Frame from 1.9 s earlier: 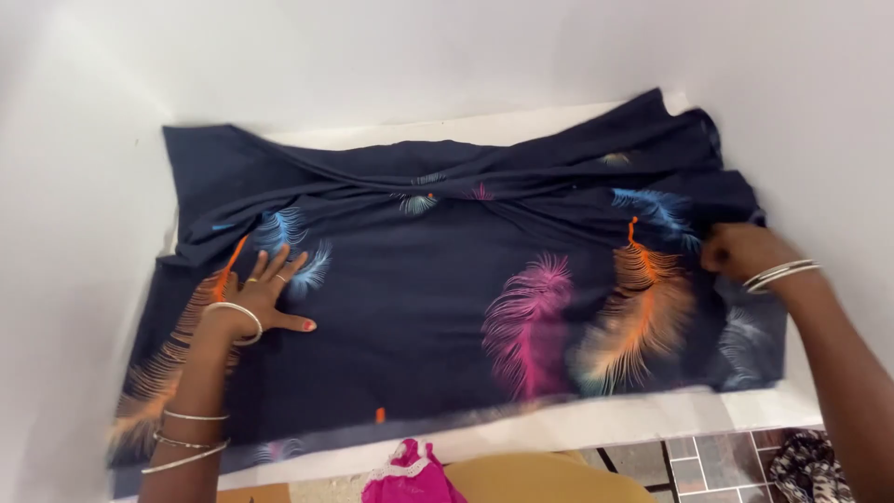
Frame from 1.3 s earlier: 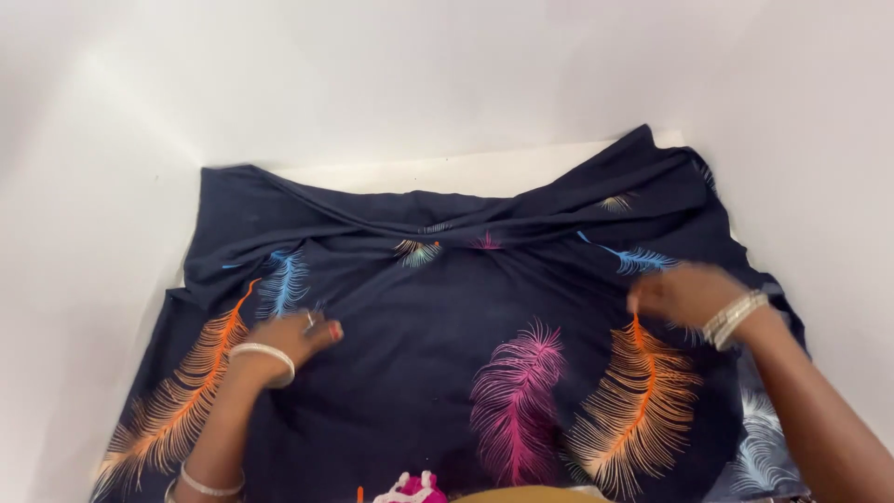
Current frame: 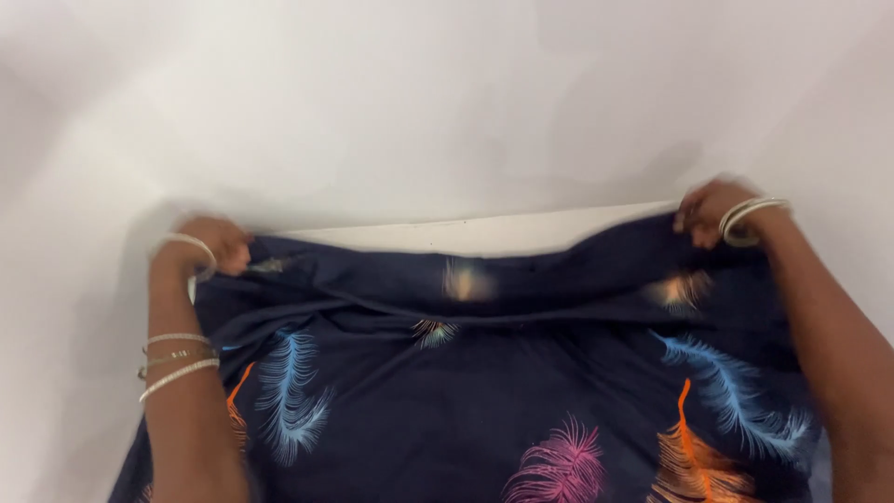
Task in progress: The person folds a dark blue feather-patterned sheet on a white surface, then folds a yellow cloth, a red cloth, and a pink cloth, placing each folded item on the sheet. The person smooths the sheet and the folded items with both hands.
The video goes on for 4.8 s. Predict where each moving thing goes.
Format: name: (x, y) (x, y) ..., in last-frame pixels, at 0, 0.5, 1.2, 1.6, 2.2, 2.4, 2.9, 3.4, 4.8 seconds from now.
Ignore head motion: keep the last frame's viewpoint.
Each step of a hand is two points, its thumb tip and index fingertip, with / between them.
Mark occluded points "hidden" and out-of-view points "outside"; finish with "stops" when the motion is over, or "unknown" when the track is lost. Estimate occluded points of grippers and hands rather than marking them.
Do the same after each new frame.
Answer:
dark blue feather-patterned sheet: (468, 391) (467, 388) (471, 375) (469, 380) (475, 381) (480, 376) (477, 379) (468, 351) (479, 372)
left hand: (241, 261)/(255, 234) (336, 275)/(309, 240) (348, 217)/(318, 185) (381, 336)/(341, 289) (447, 249)/(428, 214) (441, 256)/(429, 219) (280, 340)/(253, 311) (274, 392)/(196, 388) (275, 388)/(210, 375)
right hand: (690, 225)/(683, 224) (624, 287)/(629, 257) (671, 213)/(682, 180) (652, 290)/(674, 258) (657, 235)/(673, 208) (664, 227)/(685, 204) (489, 268)/(487, 240) (270, 253)/(272, 221) (699, 398)/(729, 353)

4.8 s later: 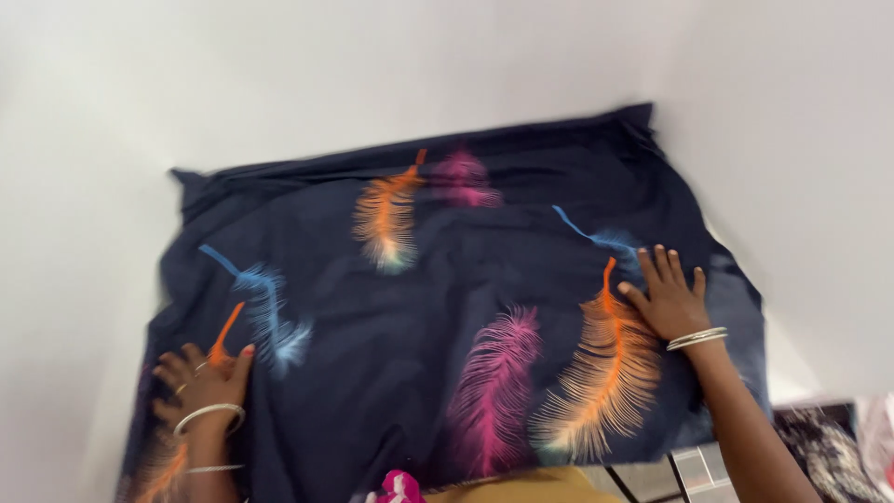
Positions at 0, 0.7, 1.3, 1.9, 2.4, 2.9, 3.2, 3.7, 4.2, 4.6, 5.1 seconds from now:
dark blue feather-patterned sheet: (436, 300) (443, 302) (449, 305) (454, 311) (452, 310) (448, 303) stops
left hand: (250, 349)/(184, 349) (287, 323)/(229, 308) (324, 241)/(291, 251) (295, 182)/(241, 183) (282, 180)/(237, 184) (318, 250)/(275, 232) (306, 281)/(267, 261) (324, 344)/(286, 310) (344, 383)/(302, 343) (399, 301)/(369, 271) (339, 279)/(304, 262)
right hand: (622, 287)/(643, 247) (641, 270)/(665, 240) (553, 186)/(574, 161) (572, 141)/(579, 139) (596, 135)/(633, 117) (565, 206)/(594, 175) (589, 237)/(612, 202) (596, 307)/(614, 262) (664, 323)/(692, 284) (483, 302)/(486, 264) (481, 253)/(512, 220)

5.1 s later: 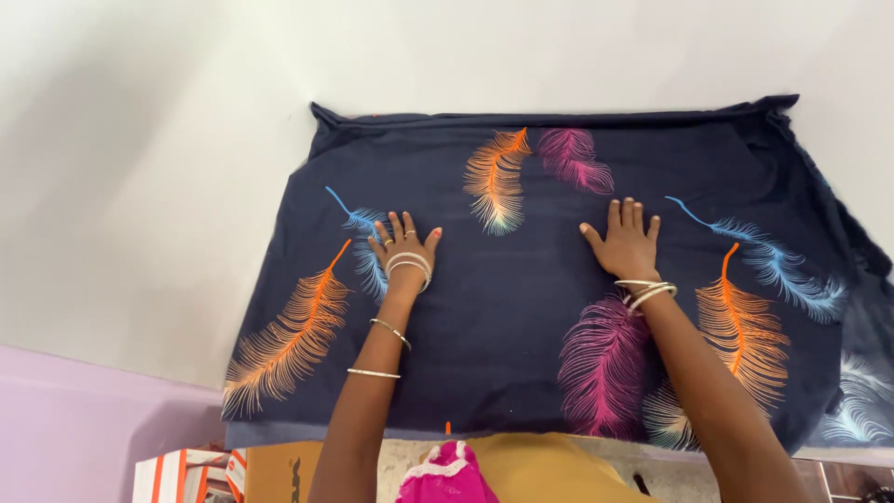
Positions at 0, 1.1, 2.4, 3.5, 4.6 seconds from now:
left hand: (439, 228)/(407, 208) (525, 218)/(503, 187) (527, 234)/(503, 192) (522, 218)/(503, 189) (476, 149)/(467, 137)
right hand: (580, 224)/(616, 196) (537, 214)/(547, 186) (544, 222)/(535, 222) (558, 201)/(583, 178) (563, 146)/(572, 132)

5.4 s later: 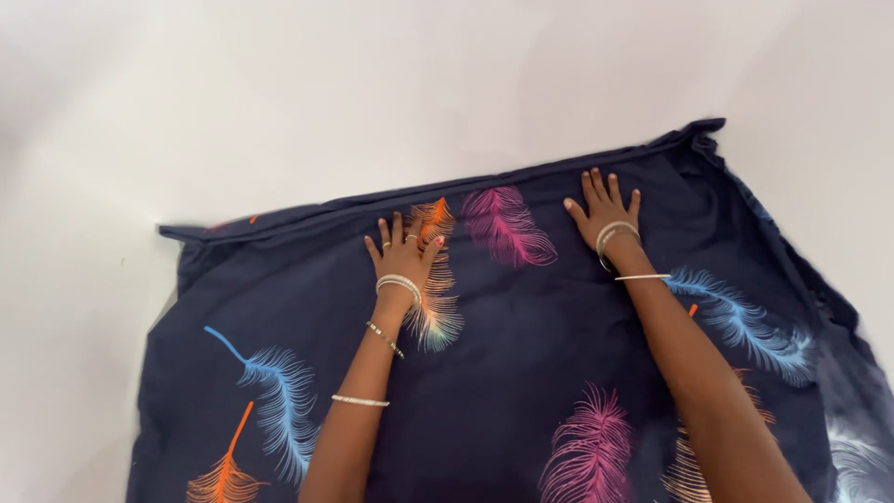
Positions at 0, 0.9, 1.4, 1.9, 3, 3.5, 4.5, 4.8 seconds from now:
left hand: (440, 239)/(415, 216) (283, 258)/(253, 249) (370, 361)/(345, 321) (563, 384)/(548, 328) (717, 409)/(710, 347) (724, 407)/(718, 347) (536, 419)/(520, 368) (451, 459)/(422, 409)
right hand: (567, 199)/(586, 170) (545, 247)/(564, 207) (562, 320)/(578, 271) (779, 391)/(809, 375) (769, 406)/(775, 399) (728, 391)/(755, 355) (550, 437)/(558, 383) (511, 459)/(516, 395)

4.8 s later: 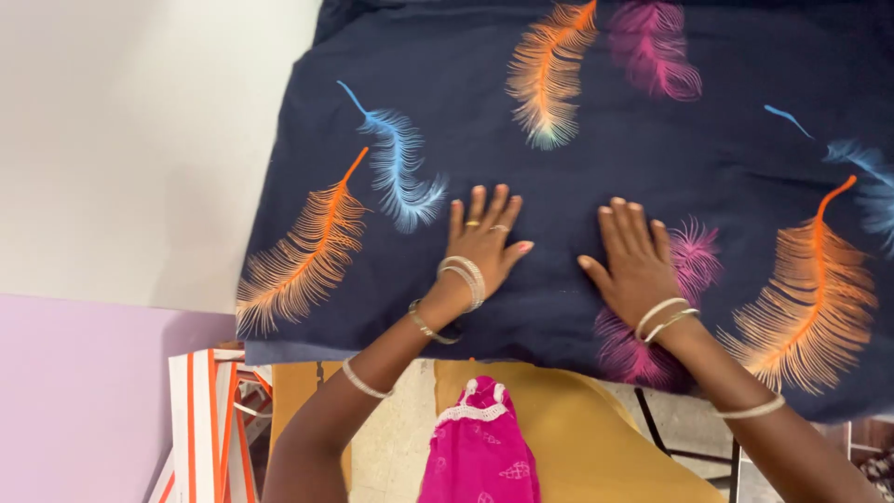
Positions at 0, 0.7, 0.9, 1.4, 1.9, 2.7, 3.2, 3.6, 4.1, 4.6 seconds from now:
left hand: (528, 244)/(513, 197) (540, 222)/(530, 177) (662, 239)/(665, 188) (681, 251)/(692, 194) (739, 273)/(757, 204) outside outside outside outside/(781, 500) (826, 472)/(826, 442)
right hand: (583, 259)/(608, 208) (815, 276)/(870, 246) (810, 272)/(866, 244) (804, 272)/(867, 245) (810, 271)/(866, 247) outside outside outside outside outside

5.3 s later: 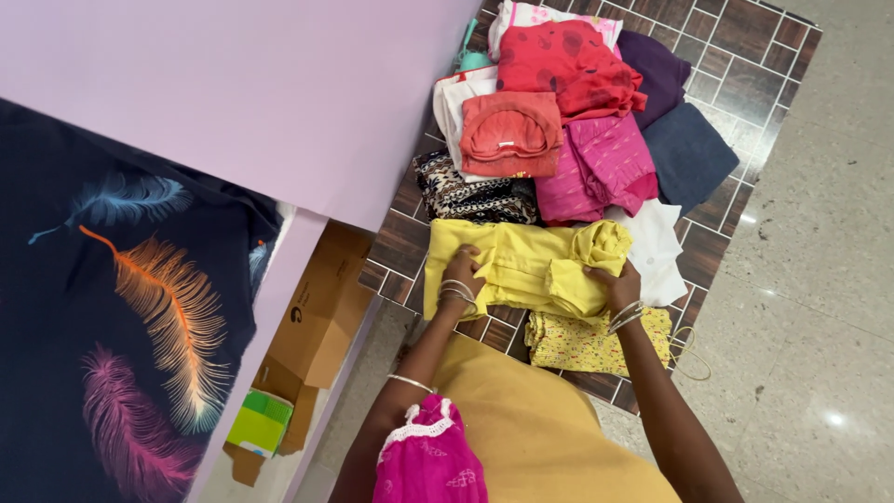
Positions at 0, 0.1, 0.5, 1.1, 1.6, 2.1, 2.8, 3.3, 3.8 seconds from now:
plain yellow garment: (524, 267) (525, 268) (540, 276) (536, 277) (541, 277) (545, 278) (542, 280) (542, 279) (570, 279)
left hand: (486, 279)/(478, 252) (473, 280)/(466, 251) (399, 263)/(379, 248) (430, 258)/(429, 246) (401, 250)/(410, 246) (417, 251)/(429, 251) (464, 299)/(439, 253) (427, 280)/(410, 266) (489, 283)/(468, 244)
right hand: (587, 269)/(598, 255) (587, 271)/(598, 254) (641, 282)/(649, 263) (533, 288)/(548, 254) (466, 291)/(475, 270) (485, 253)/(481, 244) (448, 283)/(451, 245) (461, 297)/(468, 256) (498, 271)/(488, 261)

